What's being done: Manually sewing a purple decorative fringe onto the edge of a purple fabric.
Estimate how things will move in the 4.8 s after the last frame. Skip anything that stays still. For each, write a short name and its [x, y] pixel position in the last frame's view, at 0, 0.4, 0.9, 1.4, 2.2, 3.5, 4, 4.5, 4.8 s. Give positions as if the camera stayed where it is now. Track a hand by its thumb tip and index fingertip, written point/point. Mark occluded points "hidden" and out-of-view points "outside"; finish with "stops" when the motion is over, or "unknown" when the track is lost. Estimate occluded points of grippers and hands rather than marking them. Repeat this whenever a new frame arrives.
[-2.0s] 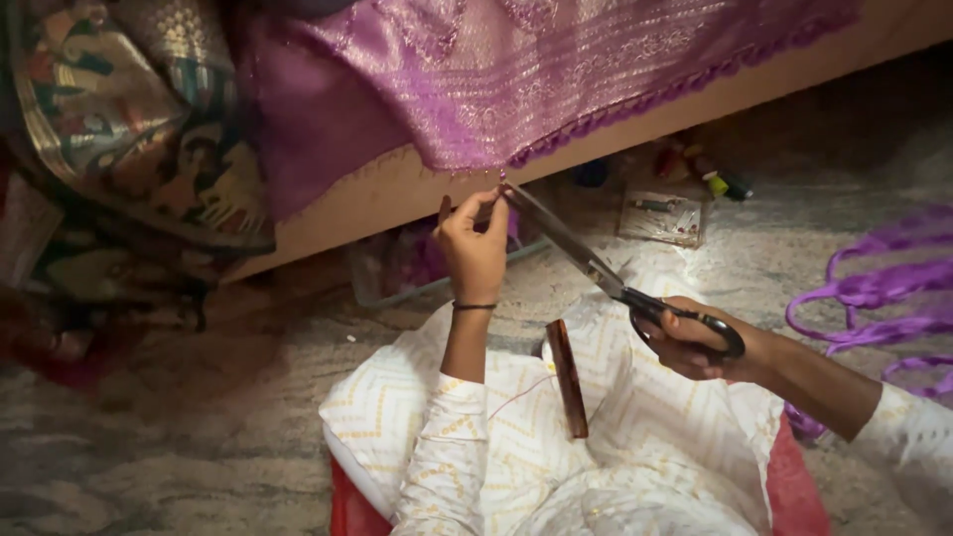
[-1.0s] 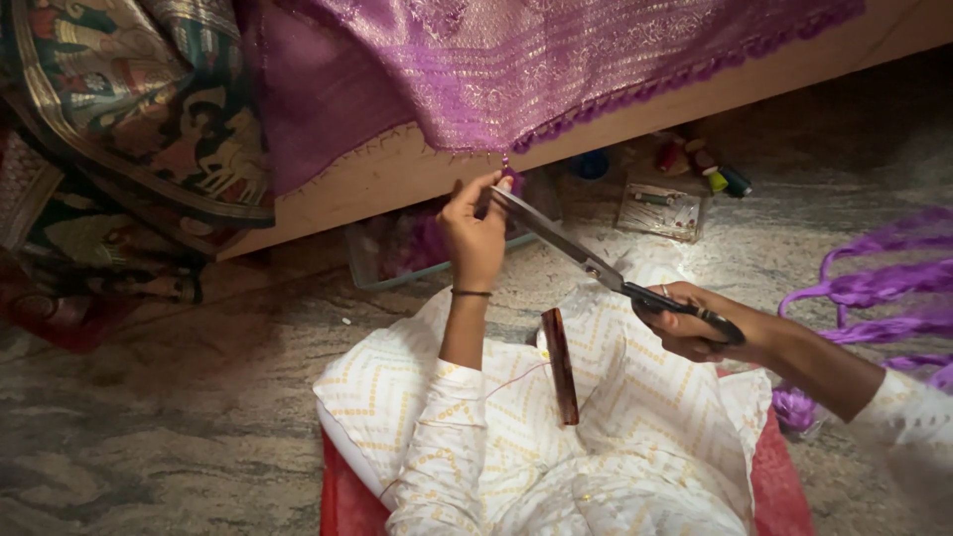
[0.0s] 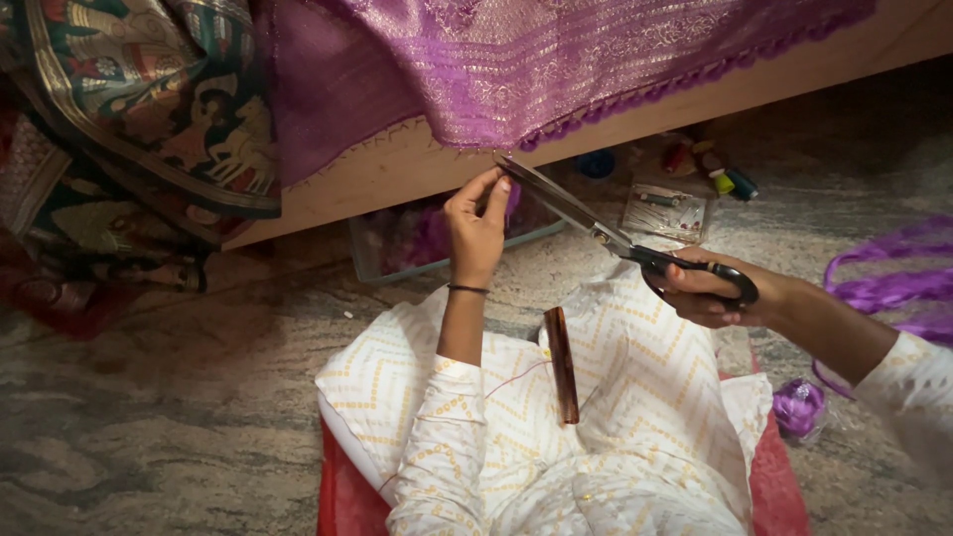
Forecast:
black-handled scissors: [622, 246] [633, 248] [656, 222] [637, 203] [592, 189] [616, 481] stops
purple thread bundle with needle: [512, 198] [507, 195] [504, 175] [485, 174] [490, 189] [498, 254] [584, 313] [651, 337] [642, 332]
purple brocade fabric: [506, 63] [504, 59] [521, 25] [509, 24] [503, 55] [496, 71] [496, 71] [496, 71] [500, 49]
left hand: [505, 180]/[504, 168] [502, 175]/[495, 153] [497, 151]/[502, 146] [486, 180]/[498, 178] [488, 191]/[503, 189] [484, 233]/[496, 225] [455, 227]/[463, 225] [489, 192]/[472, 207] [465, 112]/[477, 101]
right hand: [675, 264]/[677, 295] [670, 290]/[692, 302] [685, 277]/[705, 280] [663, 276]/[699, 234] [611, 263]/[629, 185] [670, 467]/[657, 451] [617, 332]/[618, 333] [673, 372]/[688, 376] [668, 228]/[694, 152]

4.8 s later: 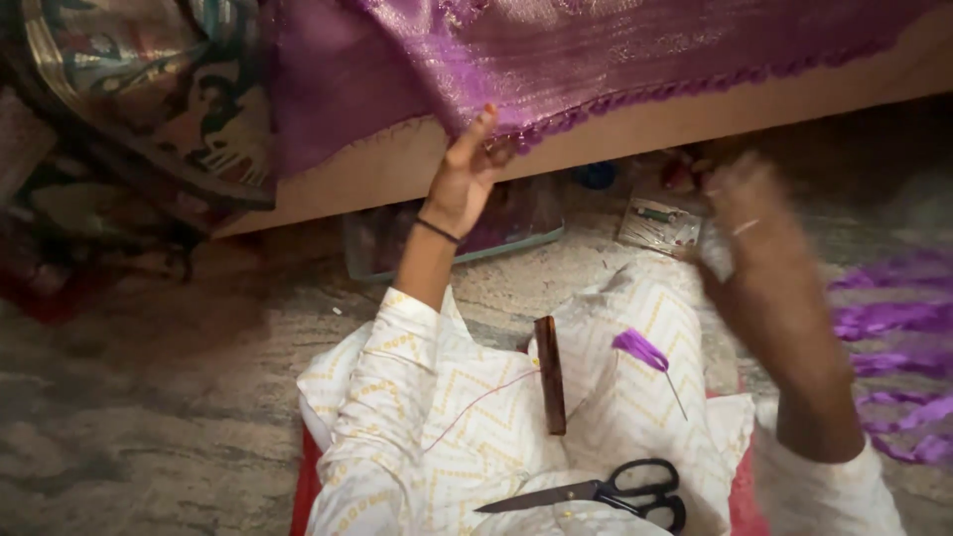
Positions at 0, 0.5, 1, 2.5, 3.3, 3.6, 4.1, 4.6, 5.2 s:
purple thread bundle with needle: [643, 351] [643, 351] [643, 351] [643, 351] [643, 351] [661, 360] [661, 359] [660, 358] hidden
purple brocade fabric: [521, 60] [531, 50] [531, 46] [569, 48] [594, 53] [586, 50] [583, 46] [574, 47] [562, 65]
left hand: [482, 121]/[494, 111] [465, 126]/[509, 134] [516, 155]/[518, 150] [545, 142]/[547, 132] [518, 143]/[533, 139] [534, 151]/[532, 138] [537, 146]/[529, 129] [538, 149]/[534, 138] [530, 164]/[531, 155]
right hand: [683, 254]/[715, 179] [561, 384]/[555, 372] [632, 259]/[627, 241] [875, 83]/[852, 73] [815, 152]/[807, 150] [691, 395]/[685, 389] [693, 408]/[686, 411] [691, 404]/[685, 407] [624, 298]/[616, 285]

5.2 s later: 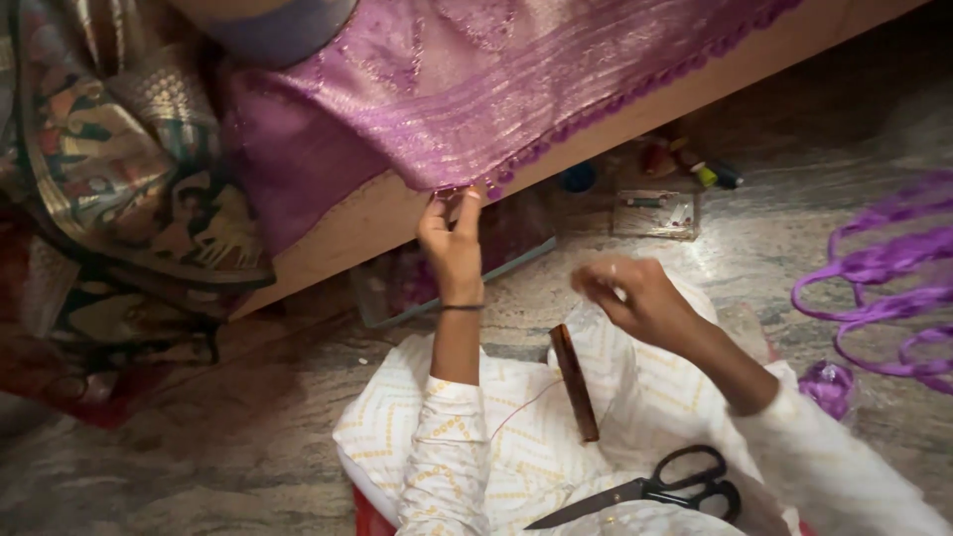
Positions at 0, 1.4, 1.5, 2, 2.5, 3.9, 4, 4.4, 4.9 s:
purple brocade fabric: [476, 92] [453, 113] stops
left hand: [471, 191]/[471, 182] [472, 209]/[471, 210] stops
right hand: [595, 294]/[584, 283] [508, 198]/[501, 187] stops

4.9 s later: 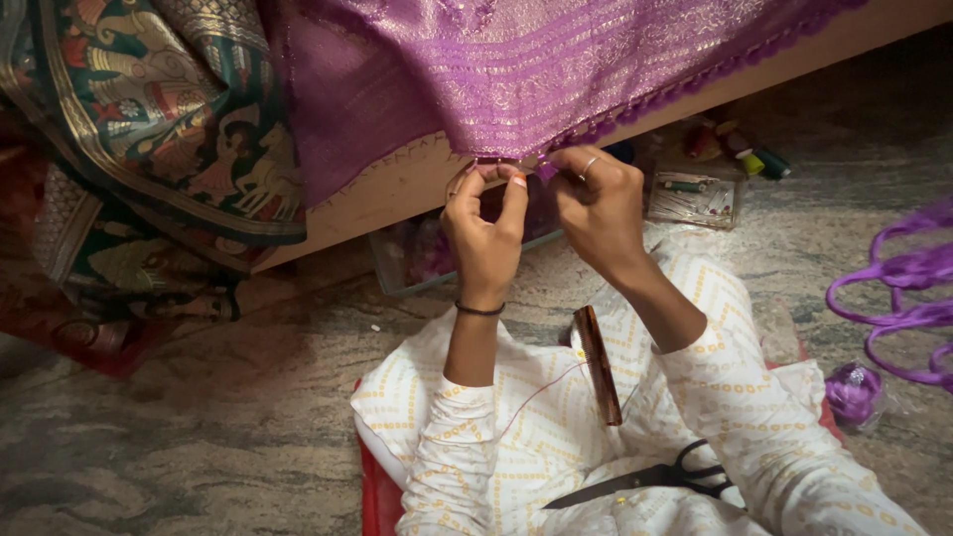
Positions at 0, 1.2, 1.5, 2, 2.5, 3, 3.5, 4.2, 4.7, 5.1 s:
purple thread bundle with needle: [545, 170] [543, 187] [539, 185] hidden hidden hidden hidden hidden [531, 204] hidden
purple brocade fabric: [514, 69] [543, 26] [544, 11] [550, 23] [577, 23] outside outside outside outside outside
left hand: [517, 179]/[515, 179] [548, 202]/[550, 160] [528, 187]/[547, 170] [526, 171]/[546, 161] [534, 172]/[542, 177] [542, 170]/[556, 177] [530, 180]/[552, 163] [521, 176]/[544, 156] [525, 155]/[545, 159] [527, 157]/[540, 141]
right hand: [557, 172]/[550, 158] [560, 170]/[565, 155] [546, 155]/[546, 145] [541, 151]/[534, 146] [558, 172]/[528, 167] [572, 193]/[546, 181] [560, 160]/[554, 147] [536, 153]/[532, 137] [545, 186]/[527, 173] [535, 144]/[538, 138]

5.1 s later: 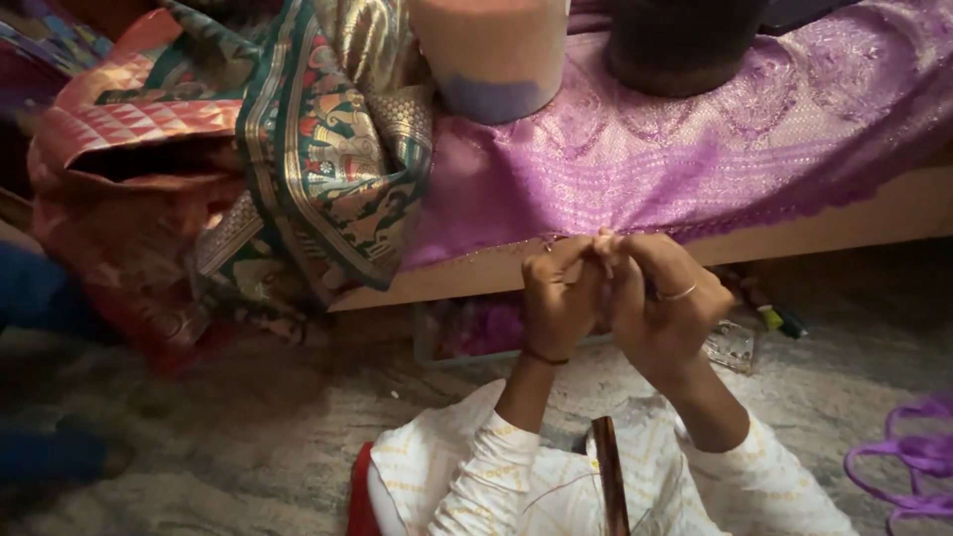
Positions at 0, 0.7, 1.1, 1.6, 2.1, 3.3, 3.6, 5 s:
purple brocade fabric: [663, 149] [669, 161] [671, 145] [654, 149] [658, 162] [652, 162] [644, 166] [651, 150]
left hand: [598, 251]/[609, 243] [615, 256]/[630, 253] [598, 275]/[620, 256] [583, 268]/[601, 261] [583, 272]/[600, 276] [583, 271]/[593, 257] [580, 266]/[565, 271] [574, 279]/[561, 287]
right hand: [620, 242]/[625, 238] [638, 252]/[628, 244] [624, 249]/[615, 241] [596, 255]/[592, 245] [616, 222]/[607, 219] [614, 219]/[610, 219] [604, 284]/[598, 282] [598, 328]/[591, 319]

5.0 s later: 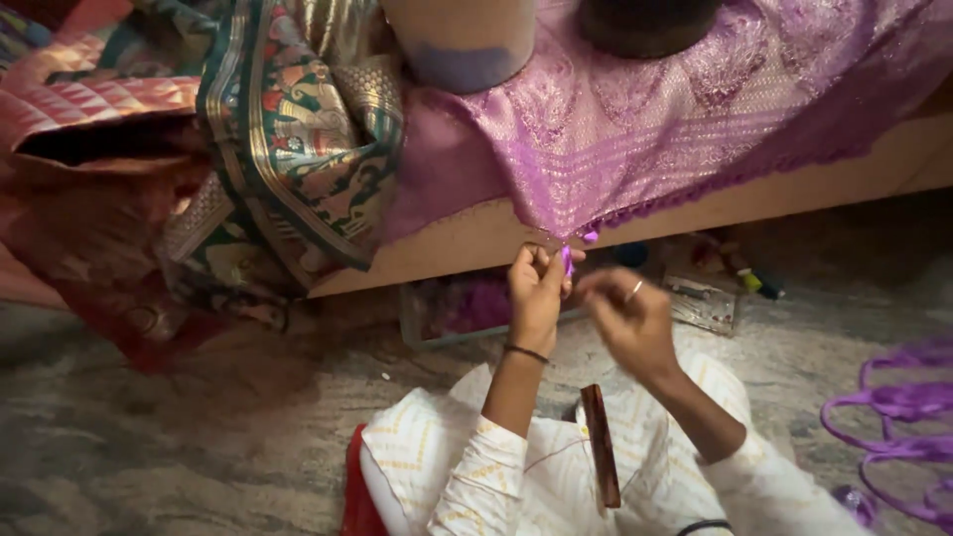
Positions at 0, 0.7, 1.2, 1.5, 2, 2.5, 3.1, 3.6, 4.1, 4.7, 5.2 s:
purple thread bundle with needle: [567, 261] [575, 241] [580, 246] [578, 244] [577, 244] [580, 241] [581, 238] [579, 242] stops
purple brocade fabric: [633, 119] [605, 124] [610, 129] [608, 130] [598, 130] [603, 128] [602, 125] [606, 125] [609, 129] stops
left hand: [562, 252]/[549, 260] [570, 246]/[555, 235] [574, 237]/[573, 237] [564, 232]/[560, 232] [566, 237]/[568, 237] [568, 239]/[567, 243] [553, 229]/[571, 229] [569, 236]/[568, 233] [574, 240]/[571, 244] [570, 230]/[598, 231] [567, 240]/[569, 235]
right hand: [588, 297]/[581, 289] [582, 237]/[571, 241] [583, 252]/[568, 252] [580, 250]/[567, 253] [579, 251]/[565, 253] [581, 248]/[567, 248] [587, 248]/[573, 253] [585, 252]/[570, 257] [583, 255]/[568, 256] [589, 253]/[574, 263] [612, 282]/[598, 290]

